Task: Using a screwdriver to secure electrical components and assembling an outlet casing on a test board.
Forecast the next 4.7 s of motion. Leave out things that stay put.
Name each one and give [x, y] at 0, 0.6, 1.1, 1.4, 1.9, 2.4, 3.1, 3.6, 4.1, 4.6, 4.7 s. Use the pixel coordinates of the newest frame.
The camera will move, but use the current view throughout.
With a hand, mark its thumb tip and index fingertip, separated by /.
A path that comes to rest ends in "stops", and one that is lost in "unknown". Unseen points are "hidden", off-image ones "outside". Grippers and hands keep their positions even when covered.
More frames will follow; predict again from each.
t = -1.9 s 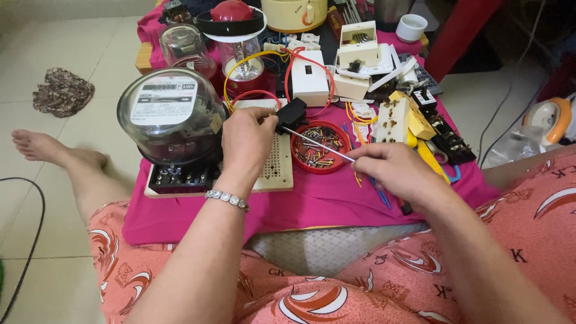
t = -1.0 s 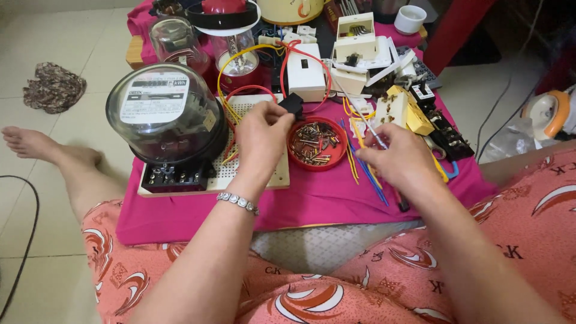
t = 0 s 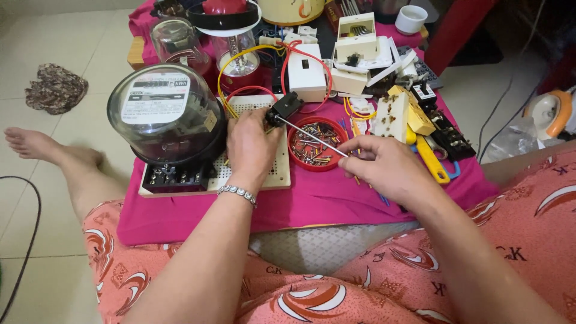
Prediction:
right hand: [348, 168]/[340, 156] [342, 167]/[337, 158] [346, 160]/[339, 157] [347, 154]/[338, 156] [344, 165]/[344, 160] [348, 165]/[349, 159] [346, 159]/[342, 164] [348, 154]/[342, 160] [342, 163]/[340, 160] stops

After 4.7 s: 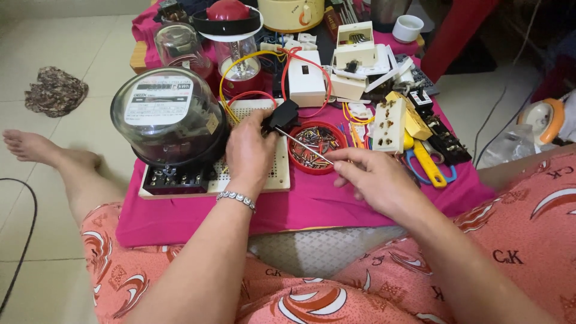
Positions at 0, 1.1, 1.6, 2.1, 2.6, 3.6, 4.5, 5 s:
long screwdriver with red handle: [334, 164] [336, 168] [344, 164] [342, 166] [343, 166] [338, 172] [329, 175] [335, 176]
left hand: [275, 137]/[272, 113] [274, 135]/[272, 113] [274, 131]/[267, 110] [272, 121]/[264, 109] [262, 119]/[264, 112] [266, 123]/[265, 111] [271, 127]/[269, 112] [272, 125]/[269, 111]
right hand: [341, 168]/[328, 158] [338, 158]/[327, 154] [354, 161]/[342, 157] [350, 168]/[342, 162] [350, 175]/[340, 160] [336, 161]/[326, 157] [331, 179]/[323, 164] [331, 185]/[324, 166]

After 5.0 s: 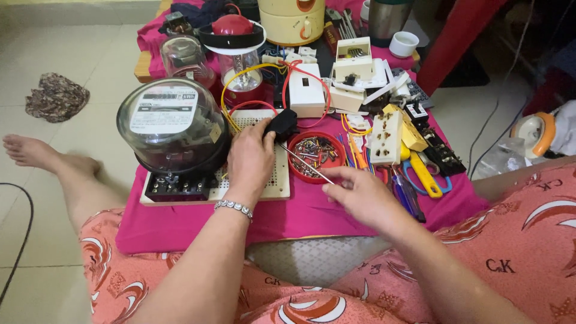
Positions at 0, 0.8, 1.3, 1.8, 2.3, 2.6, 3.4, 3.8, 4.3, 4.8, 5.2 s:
long screwdriver with red handle: [333, 184] [345, 170] [344, 173] [339, 180] [335, 177] [340, 176] [348, 173] stops
left hand: [272, 134]/[270, 120] [271, 120]/[265, 116] [270, 125]/[265, 124] [271, 129]/[266, 126] [272, 130]/[265, 126] stops
right hand: [329, 193]/[322, 174] [348, 173]/[338, 157] [344, 176]/[334, 161] [336, 184]/[329, 167] [339, 196]/[323, 175] [336, 182]/[329, 168] [347, 185]/[339, 167] [349, 187]/[343, 172] [347, 187]/[339, 170] [346, 189]/[341, 172] [348, 185]/[342, 176]

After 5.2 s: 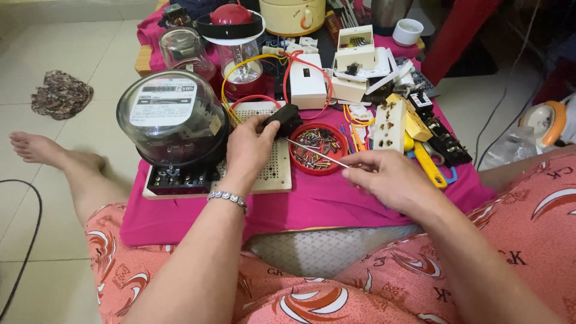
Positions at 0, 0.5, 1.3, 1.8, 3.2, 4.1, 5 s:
small black circuit breaker: [284, 120] [284, 120] [277, 103] [278, 112] stops
left hand: [276, 123]/[268, 119] [280, 127]/[270, 119] [267, 108]/[260, 109] [271, 117]/[266, 115] stops
right hand: [350, 176]/[344, 167] [350, 185]/[344, 166] [346, 169]/[346, 162] [346, 178]/[353, 164] [350, 166]/[352, 176] [343, 176]/[348, 163] [350, 163]/[342, 169]

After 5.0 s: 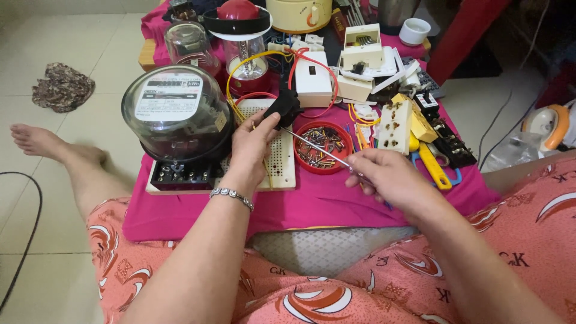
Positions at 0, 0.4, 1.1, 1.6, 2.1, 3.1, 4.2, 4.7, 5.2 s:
long screwdriver with red handle: [346, 165] [344, 162] [350, 168] [347, 165] [350, 145] [398, 117] [427, 111] [429, 120] [422, 123]
small black circuit breaker: [284, 109] [285, 109] [288, 110] [286, 109] [281, 108] [308, 71] hidden hidden hidden
short yellow wire: [267, 173] [268, 173] [268, 172] [270, 172] [272, 172] [314, 131] [339, 138] [360, 170] [360, 170]
left hand: [278, 114]/[271, 112] [277, 115]/[272, 112] [279, 115]/[275, 110] [278, 113]/[273, 109] [272, 112]/[269, 111] [287, 70]/[296, 83] [336, 79]/[353, 86] [350, 93]/[351, 92] [364, 139]/[356, 117]
right hand: [354, 160]/[346, 167] [350, 169]/[344, 160] [352, 162]/[343, 163] [349, 160]/[342, 168] [356, 146]/[354, 156] [388, 121]/[394, 127] [408, 111]/[415, 114] [411, 119]/[415, 120] [402, 122]/[405, 121]

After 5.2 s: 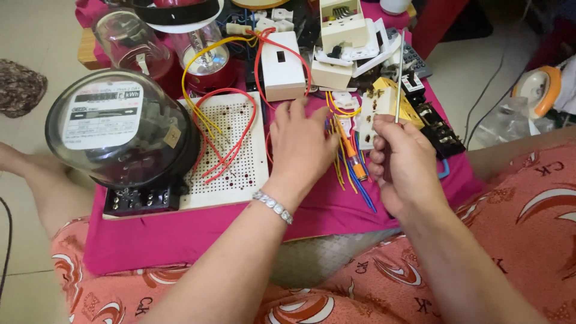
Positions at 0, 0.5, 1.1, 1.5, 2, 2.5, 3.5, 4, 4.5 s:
long screwdriver with red handle: [397, 120] [386, 119] [357, 112] [351, 106] [351, 109] [349, 114] [343, 126] [335, 133] [338, 136]
white switch casing with red and yellow wires: [283, 65] [283, 65] [283, 60] [276, 57] [279, 64] [277, 64] [231, 35] [230, 60] [242, 85]
left hand: [337, 136]/[329, 111] [317, 111]/[303, 82] [314, 88]/[314, 73] [298, 89]/[299, 79] [301, 91]/[257, 83] [302, 84]/[258, 82] [184, 65]/[230, 60] [222, 95]/[242, 93] [247, 121]/[235, 106]
right hand: [375, 121]/[379, 118] [365, 124]/[370, 121] [356, 121]/[344, 129] [347, 136]/[349, 106] [338, 144]/[336, 121] [338, 145]/[337, 124] [354, 148]/[349, 114] [341, 150]/[333, 132] [349, 150]/[349, 144]

